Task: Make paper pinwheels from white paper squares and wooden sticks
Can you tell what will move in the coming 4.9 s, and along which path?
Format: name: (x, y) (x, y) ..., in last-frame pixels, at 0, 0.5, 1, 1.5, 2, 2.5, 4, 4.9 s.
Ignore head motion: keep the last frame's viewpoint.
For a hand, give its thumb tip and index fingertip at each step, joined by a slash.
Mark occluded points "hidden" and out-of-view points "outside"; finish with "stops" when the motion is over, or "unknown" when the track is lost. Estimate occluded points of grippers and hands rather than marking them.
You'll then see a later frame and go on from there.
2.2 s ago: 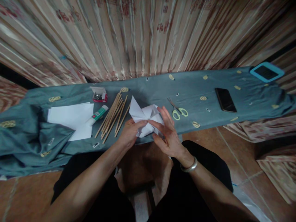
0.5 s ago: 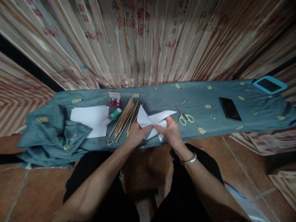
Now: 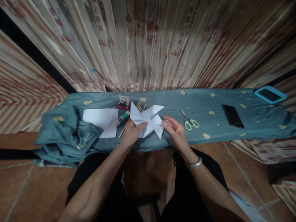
white paper pinwheel: (147, 121) (93, 104) (74, 103) (73, 105) (74, 106) (75, 106) (133, 111) (139, 113)
left hand: (149, 123)/(146, 122) (96, 106)/(92, 103) (79, 104)/(74, 101) (76, 106)/(72, 104) (76, 108)/(73, 104) (78, 107)/(75, 104) (137, 112)/(134, 111) (142, 114)/(139, 113)
right hand: (162, 123)/(163, 118) (154, 129)/(154, 130) (123, 104)/(122, 105) (122, 104)/(121, 104) (123, 104)/(123, 103) (126, 105)/(124, 105) (157, 121)/(156, 122) (160, 123)/(157, 125)

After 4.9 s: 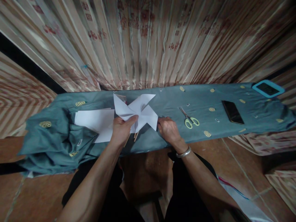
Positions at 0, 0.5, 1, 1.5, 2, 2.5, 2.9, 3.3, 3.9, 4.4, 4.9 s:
white paper pinwheel: (137, 114) (148, 117) (163, 119) stops
left hand: (140, 116)/(137, 114) (149, 119)/(147, 118) (165, 122)/(162, 120) (166, 122)/(163, 122) (164, 124)/(162, 122) (164, 124)/(162, 123) (164, 124)/(161, 123) stops
right hand: (159, 123)/(157, 125) (171, 121)/(170, 121) (167, 124)/(166, 124) (168, 125)/(167, 124) (166, 126)/(166, 126) (166, 126)/(168, 122) (166, 126)/(176, 107) (167, 125)/(177, 107) (165, 124)/(174, 108) (167, 123)/(174, 109) (166, 123)/(172, 109)

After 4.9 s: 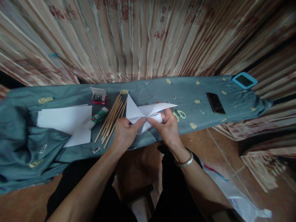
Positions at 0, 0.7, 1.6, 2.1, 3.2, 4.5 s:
white paper pinwheel: (145, 116) (145, 116) (145, 117) (145, 117) (143, 121) (152, 130)
wooden stick: (123, 117) (123, 117) (123, 117) (123, 117) (123, 117) (134, 112)
left hand: (144, 119)/(143, 121) (143, 119)/(141, 122) (142, 118)/(141, 120) (142, 121)/(142, 123) (143, 124)/(143, 124) (135, 111)/(135, 106)
right hand: (147, 118)/(155, 102) (146, 118)/(154, 107) (145, 118)/(150, 112) (145, 119)/(151, 110) (143, 124)/(145, 123) (159, 130)/(157, 131)

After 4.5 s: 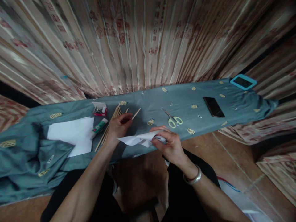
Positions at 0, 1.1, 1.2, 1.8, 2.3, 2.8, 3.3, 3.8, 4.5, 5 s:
white paper pinwheel: (144, 138) (158, 142) (158, 142) (156, 141) (156, 139) (157, 138) (154, 128) (153, 130) stops
wooden stick: (129, 122) (142, 134) (142, 134) (143, 135) (142, 136) (144, 136) hidden hidden hidden hidden
left hand: (132, 121)/(132, 116) (147, 134)/(147, 131) (147, 134)/(147, 132) (146, 139)/(148, 134) (143, 139)/(147, 136) (144, 140)/(148, 137) (143, 136)/(145, 137) (144, 140)/(144, 139) (144, 142)/(146, 141) (144, 143)/(147, 143)
right hand: (151, 139)/(149, 139) (164, 141)/(159, 135) (164, 142)/(159, 135) (165, 140)/(161, 134) (166, 139)/(161, 135) (165, 138)/(162, 137) (156, 130)/(158, 129) (154, 132)/(157, 130) stops

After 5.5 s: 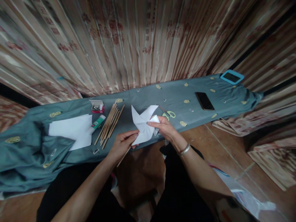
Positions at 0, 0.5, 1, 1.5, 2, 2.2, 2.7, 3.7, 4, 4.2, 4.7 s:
white paper pinwheel: (146, 123) (143, 126) (137, 133) (137, 133) (138, 133) (138, 133) (137, 132) (135, 131) (135, 132) (136, 130) (136, 125)
metal thumbtack: (147, 123) (144, 126) (139, 131) hidden hidden hidden hidden (135, 131) (135, 132) (136, 130) (137, 125)
wooden stick: (129, 149) (133, 144) (132, 159) (135, 160) (136, 159) (135, 159) (137, 154) (135, 156) (135, 157) (136, 156) (139, 153)
left hand: (141, 135)/(142, 133) (135, 142)/(137, 142) (137, 149)/(138, 150) (139, 151)/(140, 150) (138, 152)/(141, 152) (137, 159)/(141, 157) (136, 158)/(143, 159) (135, 157)/(140, 155) (136, 158)/(141, 156) (138, 158)/(142, 155) (141, 154)/(144, 151)
right hand: (147, 124)/(148, 123) (144, 127)/(145, 125) (141, 131)/(143, 128) (140, 132)/(142, 128) (140, 133)/(142, 127) (140, 133)/(142, 127) (140, 133)/(143, 129) (149, 128)/(151, 120) (142, 147)/(146, 144) (143, 144)/(146, 141) (143, 140)/(145, 138)

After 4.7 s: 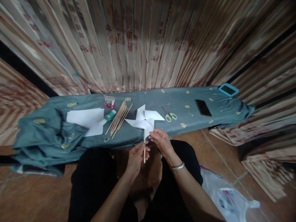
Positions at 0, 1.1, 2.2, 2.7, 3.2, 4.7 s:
white paper pinwheel: (145, 120) (142, 115) (152, 100) (148, 97) stops
metal thumbtack: (145, 120) (142, 115) (152, 100) (148, 97) stops
wooden stick: (145, 143) (143, 139) (147, 119) (144, 116) stops
left hand: (147, 143)/(149, 143) (145, 139)/(146, 138) (148, 120)/(149, 120) (145, 118)/(146, 118) (146, 117)/(147, 117) (147, 120)/(146, 119)
right hand: (150, 132)/(151, 132) (151, 131)/(152, 133) (164, 104)/(164, 105) (157, 108)/(157, 112) (151, 111)/(151, 116) (152, 110)/(153, 119)

